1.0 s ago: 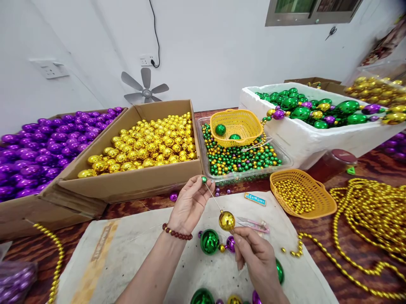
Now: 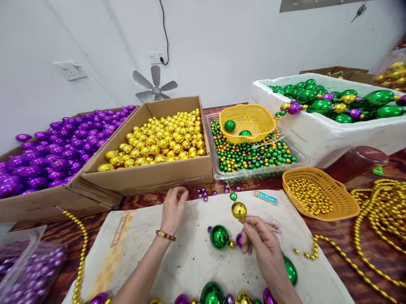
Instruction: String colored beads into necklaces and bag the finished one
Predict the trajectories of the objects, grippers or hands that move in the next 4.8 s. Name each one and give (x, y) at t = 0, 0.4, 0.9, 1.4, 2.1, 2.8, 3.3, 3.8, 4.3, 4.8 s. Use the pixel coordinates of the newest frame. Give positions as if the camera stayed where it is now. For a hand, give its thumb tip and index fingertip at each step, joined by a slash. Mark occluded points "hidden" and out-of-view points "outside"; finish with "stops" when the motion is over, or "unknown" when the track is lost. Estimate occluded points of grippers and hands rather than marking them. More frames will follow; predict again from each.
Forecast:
long beading needle: (230, 188) (231, 188) (221, 190) (211, 199) (212, 198) (213, 196) (227, 197) (243, 191) (242, 188) (218, 187)
medium gold bead: (239, 210) (236, 211) (233, 217) (229, 224) (228, 223) (224, 215) (235, 212) (249, 216) (249, 211) (239, 215)
small green bead: (233, 196) (233, 196) (227, 202) (220, 211) (219, 210) (216, 201) (229, 202) (246, 206) (246, 199) (231, 203)
medium purple bead: (184, 191) (184, 191) (197, 194) (199, 178) (201, 179) (211, 190) (224, 191) (243, 194) (243, 187) (223, 192)
left hand: (191, 193)/(190, 192) (189, 190)/(181, 190) (195, 190)/(198, 184) (195, 178)/(199, 173) (196, 179)/(199, 173) (208, 193)/(210, 181) (204, 187)/(209, 178) (235, 157)/(236, 157) (239, 155)/(239, 153) (205, 175)/(211, 171)
right hand: (247, 224)/(242, 225) (242, 227)/(238, 227) (241, 228)/(236, 232) (238, 235)/(233, 244) (237, 235)/(231, 243) (232, 228)/(227, 229) (239, 218)/(238, 226) (252, 221)/(249, 228) (253, 218)/(250, 226) (247, 222)/(246, 234)

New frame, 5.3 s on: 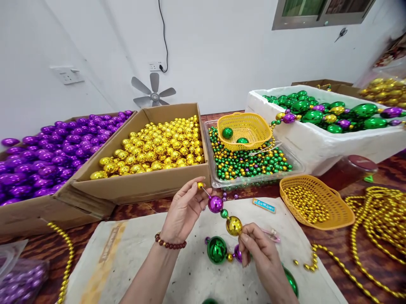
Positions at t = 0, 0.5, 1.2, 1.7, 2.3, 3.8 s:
green, gold and purple bead necklace: (217, 249) (217, 249) (217, 249) (217, 249) (217, 252) (215, 287)
long beading needle: (210, 197) (200, 198) (191, 203) (195, 207) (200, 213) (169, 209)
medium gold bead: (234, 225) (224, 217) (198, 222) (195, 231) (191, 241) (192, 270)
small green bead: (224, 214) (214, 208) (194, 214) hidden hidden (180, 288)
medium purple bead: (216, 203) (204, 202) (190, 205) (197, 219) (190, 233) (178, 268)
small gold bead: (200, 185) (191, 191) (186, 195) hidden hidden hidden
left hand: (199, 185)/(202, 178) (190, 190)/(189, 180) (185, 192)/(188, 186) (197, 208)/(201, 202) (198, 218)/(202, 221) (173, 257)/(176, 259)
right hand: (244, 232)/(242, 245) (231, 222)/(231, 231) (211, 213)/(209, 216) (199, 194)/(199, 200) (209, 191)/(207, 197) (175, 236)/(173, 243)

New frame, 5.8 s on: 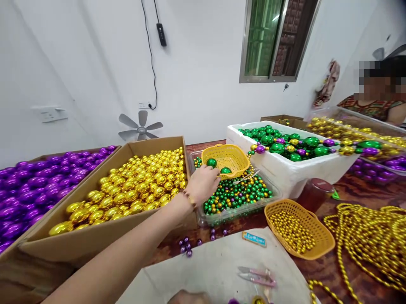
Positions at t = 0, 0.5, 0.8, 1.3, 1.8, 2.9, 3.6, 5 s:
long beading needle: hidden hidden hidden (165, 271) (149, 291) outside (135, 277) (133, 288)
large green bead: (225, 171) (227, 169) (219, 167) (128, 265) (112, 285) (106, 269) (154, 303) outside
left hand: (222, 178)/(220, 181) (233, 156)/(231, 156) (221, 162)/(224, 160) (105, 270)/(125, 251) (101, 299)/(104, 262) (80, 282)/(92, 257) (145, 272)/(157, 257) (104, 273)/(113, 264)

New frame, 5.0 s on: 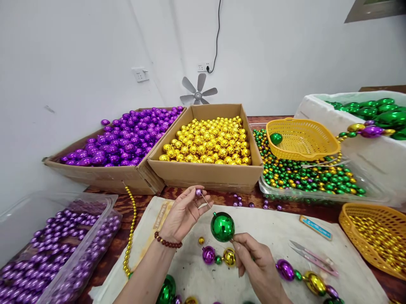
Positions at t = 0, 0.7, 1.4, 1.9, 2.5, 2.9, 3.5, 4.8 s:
green, gold and purple bead necklace: (279, 270) (279, 270) (279, 270) (257, 266) (257, 263) (252, 260) (247, 271) (247, 271)
long beading needle: (211, 208) (206, 206) (208, 201) (223, 200) (252, 174) (240, 186) (230, 192) (217, 193)
large green bead: (223, 226) (219, 224) (218, 218) (222, 224) (227, 233) stops
small purple bead: (199, 193) (195, 191) (211, 205) (196, 224) (171, 255) stops
medium gold bead: hidden hidden hidden hidden hidden hidden (211, 164) (228, 216)
left hand: (197, 191)/(201, 188) (192, 187)/(196, 189) (212, 200)/(216, 199) (228, 201)/(233, 212) (212, 186)/(216, 183) (215, 152)/(209, 155) (205, 161)/(213, 153) (216, 200)/(221, 191)
right hand: (236, 241)/(231, 250) (231, 235)/(227, 243) (230, 228)/(225, 230) (223, 216)/(220, 223) (246, 200)/(241, 208) (240, 213)/(232, 218) (240, 223)/(231, 223) (236, 228)/(229, 232)

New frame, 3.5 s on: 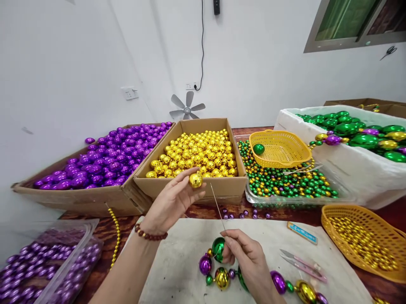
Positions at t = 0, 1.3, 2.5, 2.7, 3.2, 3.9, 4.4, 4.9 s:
long beading needle: (218, 206) (203, 208) (226, 230) (233, 230) (223, 208) (159, 244) (161, 244) (154, 221)
medium gold bead: (195, 180) (216, 231) (238, 250) (243, 250) (230, 230) (162, 263) (162, 263) (160, 241)
small green bead: hidden hidden hidden hidden (201, 203) (126, 234) (130, 234) (150, 232)
left hand: (190, 177)/(198, 169) (203, 215)/(209, 205) (276, 186)/(274, 181) (279, 186)/(278, 184) (200, 203)/(206, 198) (123, 236)/(131, 226) (128, 235)/(132, 224) (147, 228)/(154, 224)
right hand: (228, 238)/(220, 238) (224, 243)/(217, 249) (243, 256)/(233, 260) (246, 256)/(237, 261) (235, 243)/(228, 248) (171, 272)/(166, 284) (171, 271)/(166, 283) (166, 249)/(169, 225)

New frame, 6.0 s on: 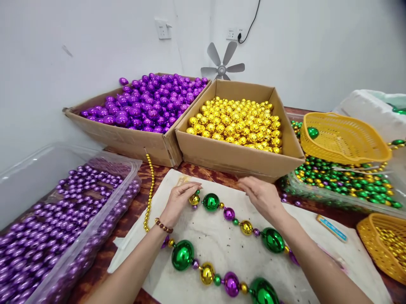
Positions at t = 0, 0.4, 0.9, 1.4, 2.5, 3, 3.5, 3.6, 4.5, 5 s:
green, gold and purple bead necklace: (247, 249) (241, 244) (238, 242) (241, 240) (231, 243) (255, 261) (253, 261) (250, 261) (251, 259) (259, 261)
long beading needle: (201, 174) (199, 176) (247, 199) (247, 199) (247, 199) (247, 199) hidden hidden hidden hidden
large green bead: (211, 202) (208, 202) (209, 204) (208, 206) (203, 198) (211, 203) stops
medium gold bead: (194, 199) (194, 197) (198, 193) (201, 193) (193, 207) (194, 213) stops
small green bead: (197, 192) hidden hidden hidden hidden (192, 214) (189, 219) (188, 219) (186, 221) (187, 217)
pink thread snips: (336, 262) (336, 262) (336, 262) (336, 262) (336, 262) (326, 251) (233, 202) (215, 192) (181, 188) (234, 189)
left hand: (198, 187)/(201, 188) (200, 185)/(204, 188) (168, 163)/(155, 151) (161, 157)/(161, 156) unknown
right hand: (242, 184)/(239, 186) (213, 183)/(211, 185) (202, 185)/(201, 192) (205, 187)/(202, 195) (216, 181)/(212, 182) (329, 251)/(336, 257) unknown

